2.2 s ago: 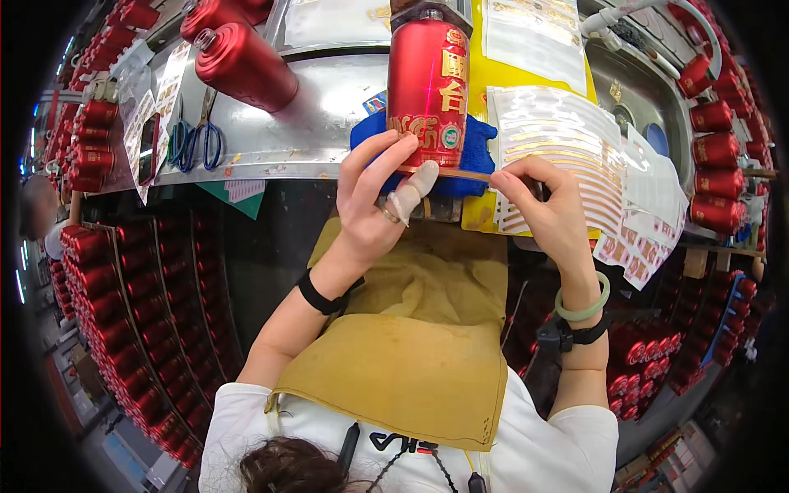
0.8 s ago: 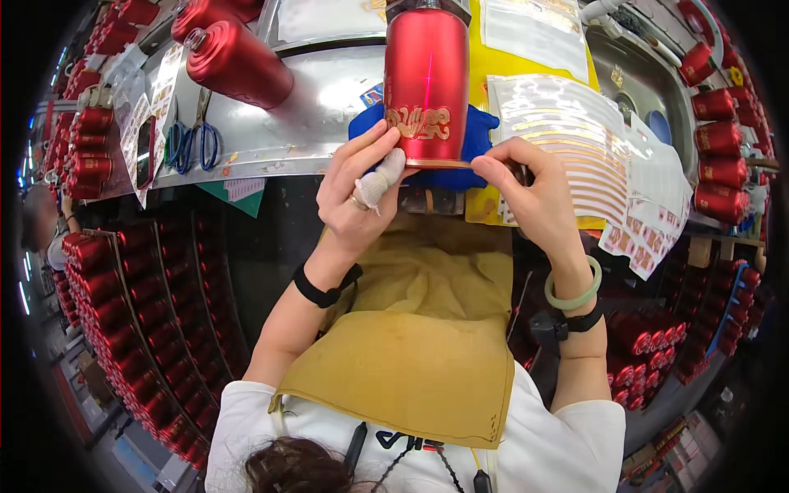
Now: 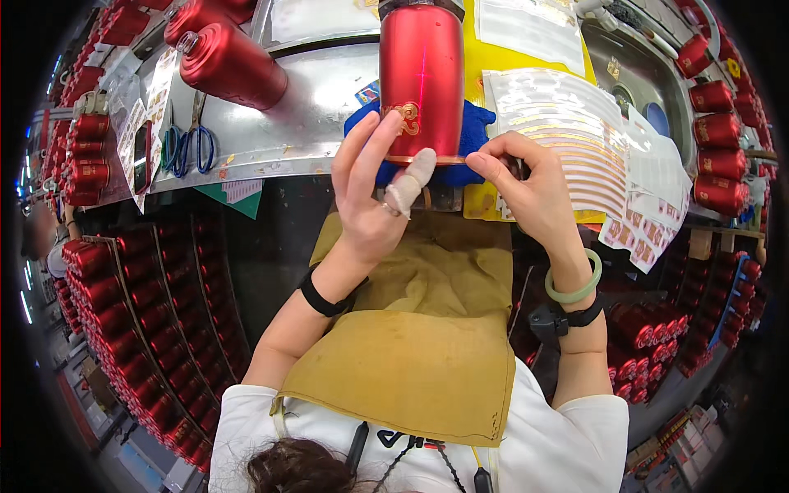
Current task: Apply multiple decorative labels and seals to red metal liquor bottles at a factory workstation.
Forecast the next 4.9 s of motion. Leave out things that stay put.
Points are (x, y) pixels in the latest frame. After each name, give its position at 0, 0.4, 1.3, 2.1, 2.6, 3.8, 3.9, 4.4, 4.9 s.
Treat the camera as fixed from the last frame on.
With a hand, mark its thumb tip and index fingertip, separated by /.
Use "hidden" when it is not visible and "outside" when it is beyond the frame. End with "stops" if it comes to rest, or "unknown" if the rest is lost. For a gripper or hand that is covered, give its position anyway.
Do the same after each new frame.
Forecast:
thin gold strip decal: (432, 160) (429, 159) (431, 161) (426, 162) (421, 160) (422, 166) (422, 167) (419, 164) (414, 169)
dark green scraper card: (515, 168) (510, 167) (518, 168) (520, 158) (541, 151) hidden hidden (571, 78) hidden
left hand: (424, 155)/(426, 146) (397, 155)/(398, 146) (407, 159)/(415, 153) (424, 164)/(435, 151) (413, 157)/(421, 143) (435, 166)/(355, 79) (432, 165)/(360, 77) (423, 157)/(390, 61) (434, 161)/(383, 59)
right hand: (471, 160)/(481, 165) (462, 160)/(474, 165) (473, 159)/(486, 169) (476, 134)/(482, 153) (555, 132)/(549, 116) (431, 148)/(410, 126) (415, 91)/(395, 71) (537, 71)/(555, 66) (595, 80)/(595, 78)

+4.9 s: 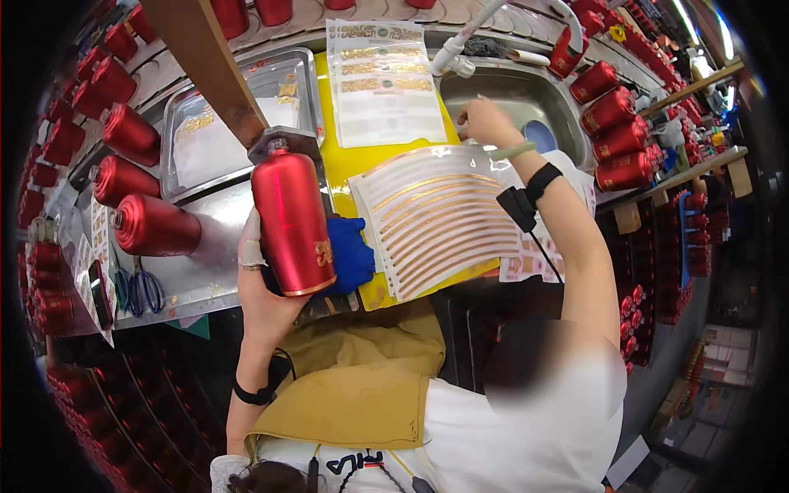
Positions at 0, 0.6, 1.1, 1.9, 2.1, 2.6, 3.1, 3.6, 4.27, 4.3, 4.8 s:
thin gold strip decal: (309, 290) (308, 288) (299, 294) (296, 295) (296, 295) (296, 294) (297, 294) (286, 297) (284, 296) (284, 296) (299, 293)
dark green scraper card: hidden hidden (327, 204) (345, 177) (344, 175) (344, 174) (352, 196) (327, 269) (325, 270) (326, 270) (344, 183)
square gold seal decal: hidden (407, 135) (278, 216) (290, 206) stops
left hand: (326, 275)/(260, 207) (330, 273)/(260, 208) (279, 226)/(256, 184) (298, 228)/(268, 178) (278, 214)/(273, 176) (284, 214)/(275, 178) (285, 216)/(275, 177) (288, 219)/(273, 178) (279, 215)/(271, 177) (272, 212)/(269, 177) (300, 226)/(272, 183)
right hand: (467, 128)/(468, 125) (418, 135)/(413, 123) (291, 215)/(279, 196) (292, 186)/(312, 149) (290, 182)/(311, 149) (288, 187)/(312, 146) (345, 161)/(337, 146) (320, 251)/(317, 232) (324, 248)/(319, 230) (327, 244)/(321, 226) (303, 190)/(323, 181)

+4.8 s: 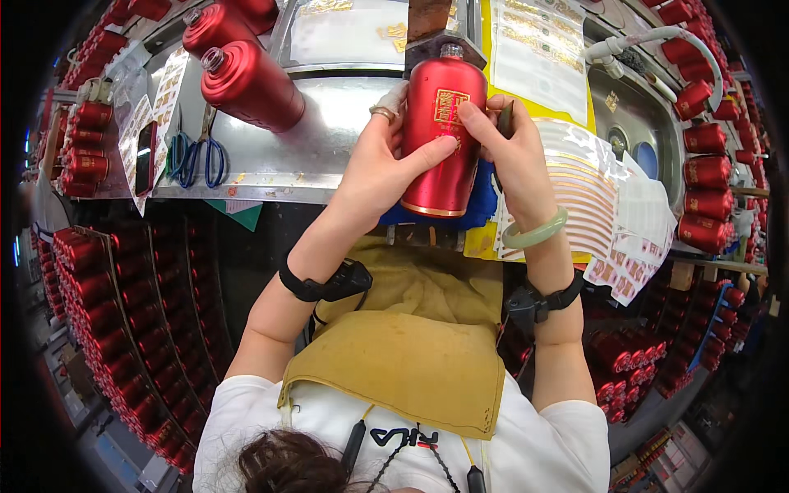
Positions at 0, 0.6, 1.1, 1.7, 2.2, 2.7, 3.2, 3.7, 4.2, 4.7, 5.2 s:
red metal liquor bottle: (443, 136) (443, 136) (441, 134) (444, 134) (444, 134) (440, 132) (440, 132) (440, 132) (451, 130) (447, 142) (564, 298)
thin gold strip decal: (433, 211) (434, 212) (436, 212) (438, 211) (436, 211) (417, 208) (417, 208) (417, 208) (442, 208) (439, 216) hidden
dark green scraper card: (505, 120) (506, 119) (494, 81) (505, 88) (501, 90) hidden hidden hidden hidden (527, 57) hidden
right hand: (465, 106)/(477, 108) (459, 109)/(477, 109) (512, 72)/(501, 47) (460, 91)/(489, 70) (489, 80)/(500, 46) (482, 132)/(455, 115) (465, 205)/(431, 182) (461, 197)/(437, 192) (469, 62)/(453, 47) (501, 57)/(530, 33) (595, 305)/(595, 299)

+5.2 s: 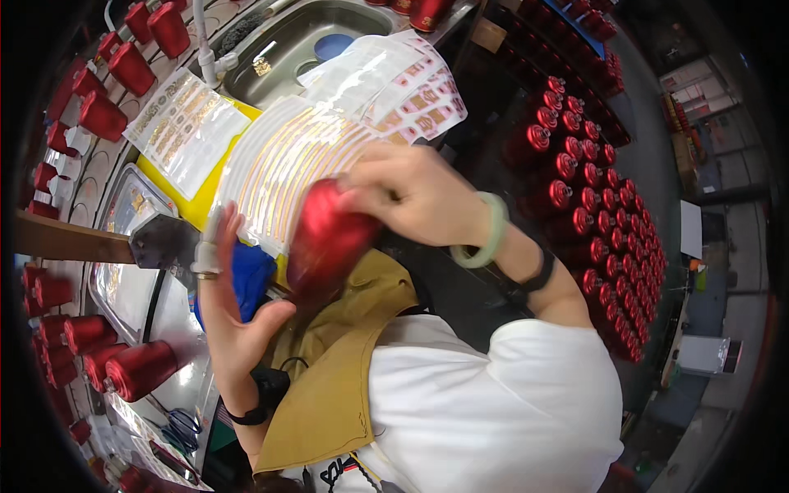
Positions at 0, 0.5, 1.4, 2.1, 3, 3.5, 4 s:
red metal liquor bottle: (330, 240) (526, 169) hidden hidden hidden hidden hidden
red metal liquor bottle: (142, 370) (142, 370) (142, 370) (142, 370) (162, 358) (199, 277) (193, 281)
left hand: (284, 293)/(214, 215) (151, 241)/(147, 210) (61, 322)/(47, 318) (119, 434)/(114, 420) (165, 346)/(142, 335) (177, 270)/(173, 265) (198, 281)/(163, 275)
right hand: (357, 203)/(357, 198) (530, 164)/(534, 163) (246, 416)/(255, 395) (318, 407)/(297, 409) (192, 316)/(164, 294) (188, 251)/(184, 228) (148, 186)/(162, 159)

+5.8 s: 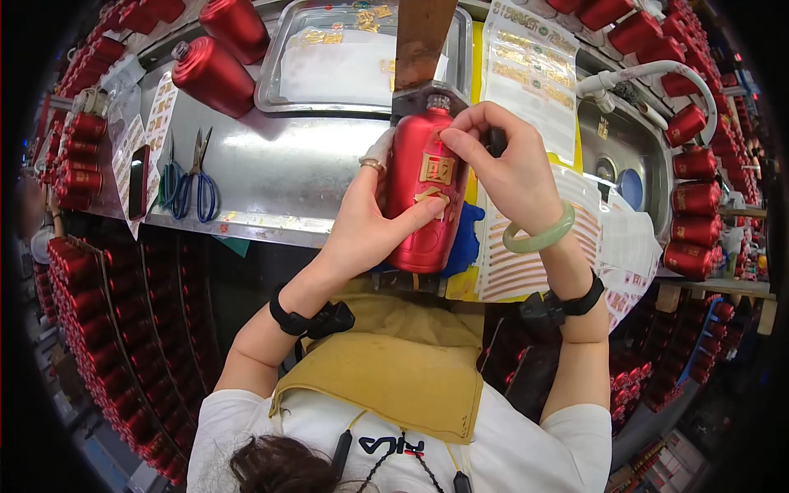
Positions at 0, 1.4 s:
dark green scraper card: (494, 141) (491, 179)
left hand: (443, 203)/(410, 131) (429, 166)/(402, 121)
right hand: (448, 135)/(454, 133) (445, 169)/(464, 129)

